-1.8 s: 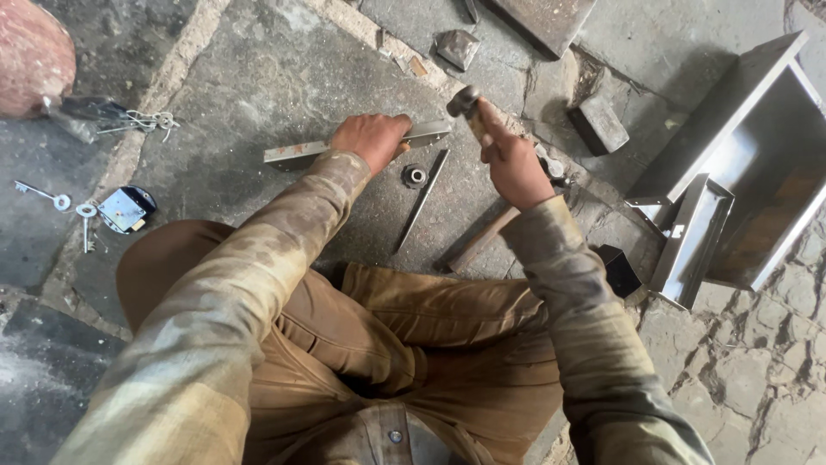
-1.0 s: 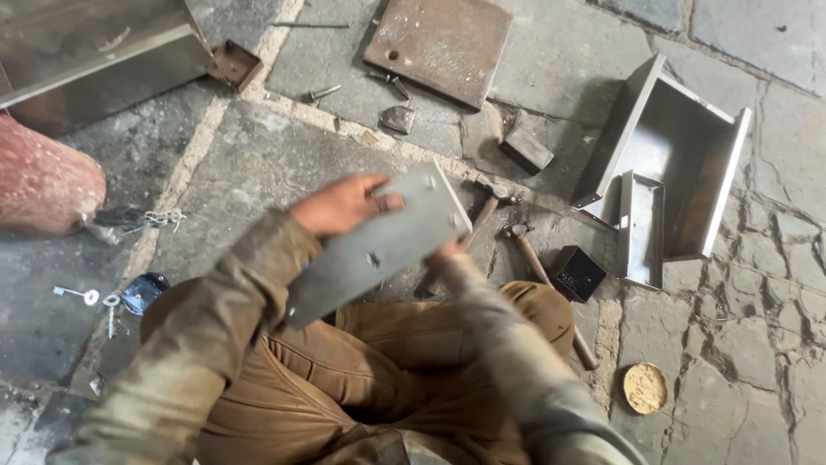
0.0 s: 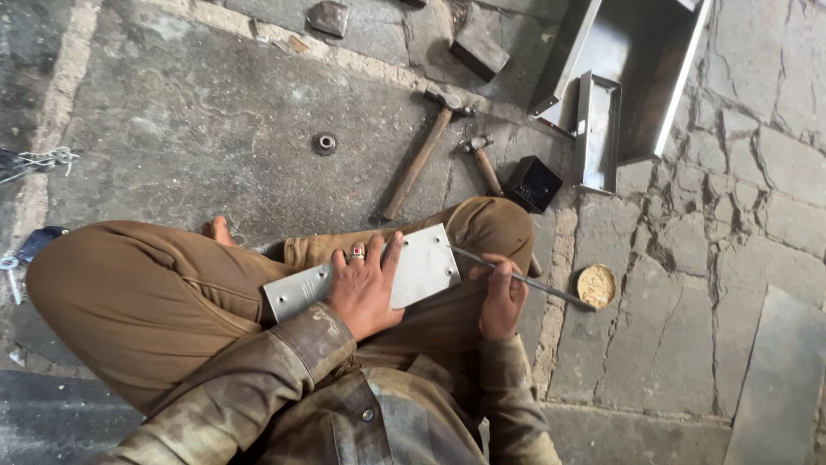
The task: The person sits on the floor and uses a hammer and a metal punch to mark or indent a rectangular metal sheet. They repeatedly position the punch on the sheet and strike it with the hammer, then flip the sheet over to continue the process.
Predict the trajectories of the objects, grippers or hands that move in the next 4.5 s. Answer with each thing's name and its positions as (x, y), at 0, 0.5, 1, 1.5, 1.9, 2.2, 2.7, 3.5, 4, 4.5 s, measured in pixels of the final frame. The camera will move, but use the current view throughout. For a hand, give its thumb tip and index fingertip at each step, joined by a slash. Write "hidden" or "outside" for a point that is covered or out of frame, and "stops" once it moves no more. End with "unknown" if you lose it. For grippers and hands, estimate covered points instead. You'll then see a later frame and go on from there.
rectangular metal plate with holes: (364, 275) (360, 280) (341, 277) (352, 273) (365, 262) (371, 269) (371, 271) (364, 287) stops
long thin metal punch: (523, 278) (508, 276) (444, 278) (450, 286) (475, 239) (521, 272) (518, 291) (533, 303) (500, 244) (478, 275)
left hand: (401, 312)/(396, 232) (400, 314)/(391, 235) (371, 318)/(376, 240) (382, 317)/(387, 232) (398, 299)/(391, 223) (405, 312)/(387, 222) (395, 304)/(383, 226) (394, 314)/(384, 243) (384, 314)/(388, 245) (390, 319)/(388, 246)
right hand: (504, 264)/(484, 258) (481, 258)/(470, 253) (424, 275)/(422, 266) (458, 255)/(450, 254) (450, 241)/(443, 235) (498, 259)/(490, 263) (498, 277)/(487, 271) (524, 289)/(504, 290) (474, 248)/(476, 252) (462, 274)/(460, 270)

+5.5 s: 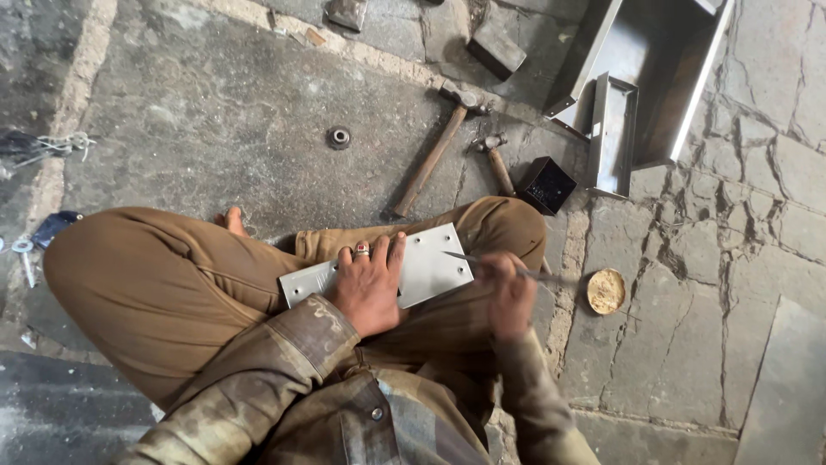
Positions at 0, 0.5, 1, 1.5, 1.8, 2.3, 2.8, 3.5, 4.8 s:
rectangular metal plate with holes: (378, 276) (376, 274) (375, 277) (379, 275) (377, 278) (380, 283) (383, 272) (395, 267) (320, 128)
long thin metal punch: (514, 270) (498, 241) (464, 223) (462, 229) (460, 218) (559, 265) (523, 320) (557, 292) (415, 118)
left hand: (395, 303)/(398, 233) (400, 304)/(398, 231) (398, 303)/(397, 232) (395, 305)/(397, 232) (394, 301)/(397, 231) (422, 238)/(409, 241) (373, 294)/(380, 287) (379, 318)/(393, 238) (302, 148)/(308, 153)
right hand: (500, 259)/(484, 266) (479, 231)/(464, 244) (448, 211)/(443, 223) (458, 236)/(444, 236) (449, 201)/(437, 220) (533, 241)/(513, 234) (494, 286)/(477, 271) (547, 271)/(532, 258) (396, 129)/(395, 131)

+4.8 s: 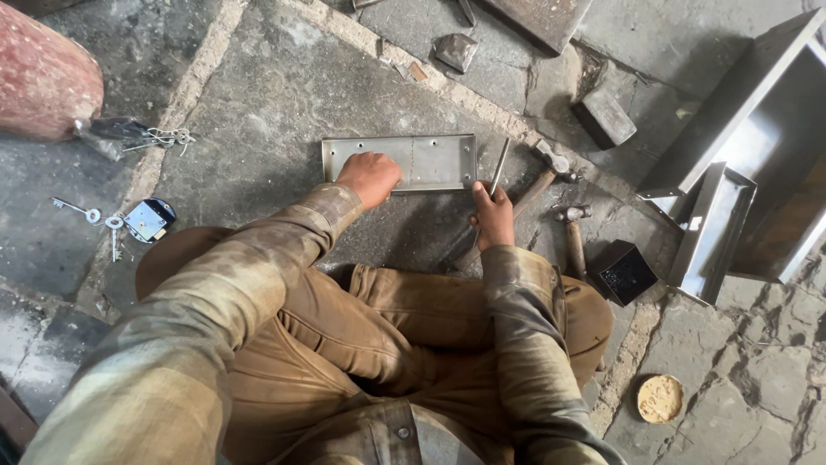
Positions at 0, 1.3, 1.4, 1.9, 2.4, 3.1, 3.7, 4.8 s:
rectangular metal plate with holes: (399, 164) (402, 163) (402, 163) (403, 164) (401, 164) (401, 164) (401, 164) (440, 163)
long thin metal punch: (497, 174) (360, 158) (362, 159) (361, 156) (462, 155) (440, 159) (370, 78) (367, 146)
large wooden-handled hammer: (511, 209) (513, 211) (514, 209) (522, 208) (549, 263) (552, 226) (454, 337) (454, 337)
left hand: (377, 180)/(381, 186) (353, 145)/(353, 145) (353, 145)/(353, 145) (355, 145)/(355, 144) (466, 167)/(463, 157) (446, 167)/(448, 158) (374, 95)/(371, 94) (372, 158)/(360, 156)
right hand: (475, 182)/(472, 181) (496, 205)/(561, 180) (499, 205)/(562, 181) (518, 202)/(520, 196) (531, 280)/(565, 229) (533, 253)/(581, 201) (481, 272)/(478, 245) (468, 196)/(455, 181)

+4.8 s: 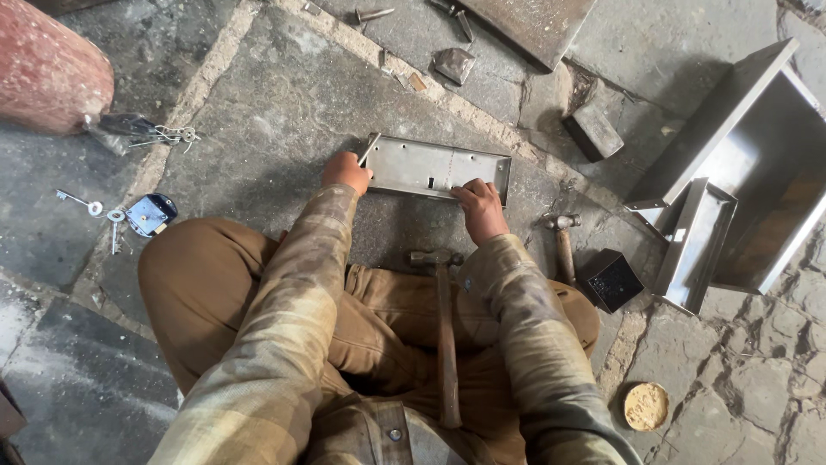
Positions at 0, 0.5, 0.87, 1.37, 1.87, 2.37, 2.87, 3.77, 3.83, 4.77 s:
rectangular metal plate with holes: (436, 171) (437, 170) (437, 170) (437, 170) (436, 171) (436, 171) (436, 171) (430, 168) (430, 168) (423, 333)
long thin metal punch: (366, 152) (359, 160) (357, 158) (358, 159) (439, 150) (443, 160) (439, 161) (529, 315) (549, 332) (528, 351)
large wooden-handled hammer: (445, 337) (445, 337) (445, 337) (445, 337) (445, 337) (552, 251) (501, 238) stops
left hand: (371, 164)/(359, 162) (354, 146)/(350, 145) (351, 147)/(348, 145) (352, 146)/(349, 143) (446, 156)/(441, 154) (448, 167)/(455, 145) (441, 167)/(446, 155) (452, 191)/(456, 181) (448, 187)/(455, 176) (412, 383)/(422, 292)
right hand: (462, 203)/(450, 188) (461, 202)/(448, 189) (460, 198)/(448, 187) (461, 200)/(448, 188) (454, 284)/(465, 249) (510, 303)/(566, 254) (498, 262)/(525, 210) (545, 308)/(527, 296) (565, 327)/(546, 312) (516, 337)/(503, 333)

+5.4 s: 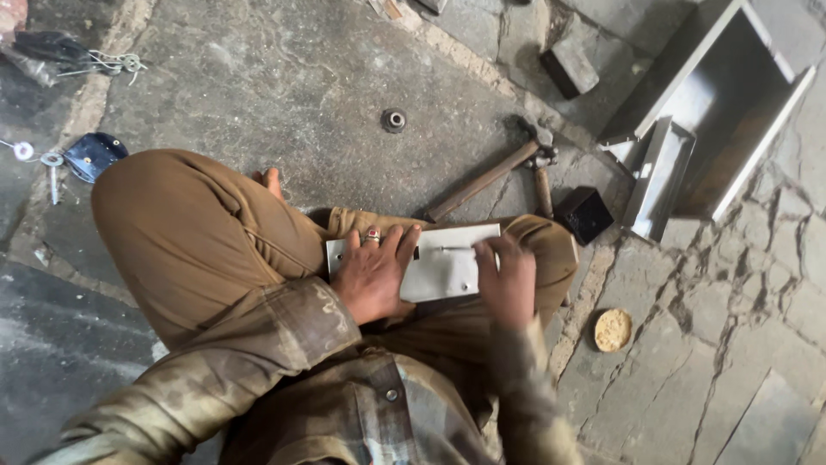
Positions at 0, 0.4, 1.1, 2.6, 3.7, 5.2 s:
long thin metal punch: (497, 251) (485, 264) (463, 264) (412, 285) (446, 344) (539, 282)
left hand: (411, 313)/(412, 226) (408, 313)/(413, 224) (406, 309)/(393, 214) (383, 283)/(380, 226) (390, 304)/(375, 233) (436, 301)/(458, 237)
right hand: (480, 239)/(478, 243) (478, 267)/(467, 265) (469, 265)/(455, 268) (420, 288)/(415, 287) (451, 316)/(447, 313) (526, 273)/(528, 276)

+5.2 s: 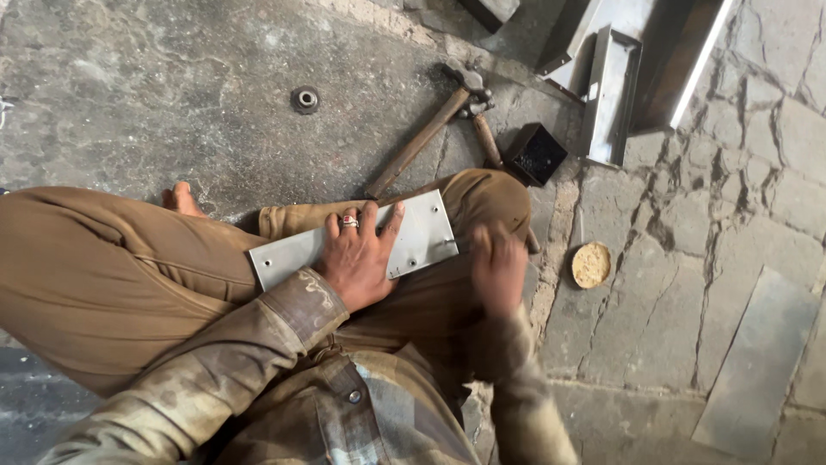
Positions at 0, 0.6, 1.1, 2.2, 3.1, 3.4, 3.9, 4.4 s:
rectangular metal plate with holes: (355, 249) (352, 250) (354, 248) (357, 245) (369, 240) (376, 241) (270, 38) outside
long thin metal punch: (497, 230) (465, 228) (502, 261) (493, 176) (509, 251) (442, 254) (409, 198) hidden
left hand: (394, 274)/(399, 204) (397, 272)/(401, 206) (397, 277)/(400, 206) (393, 274)/(399, 207) (372, 182)/(357, 206) (368, 207)/(366, 208) (237, 19)/(239, 33) outside
right hand: (480, 224)/(486, 226) (458, 223)/(449, 226) (478, 250)/(471, 245) (462, 193)/(457, 194) (471, 240)/(454, 241) (413, 255)/(398, 264) (419, 226)/(418, 201) (452, 21)/outside

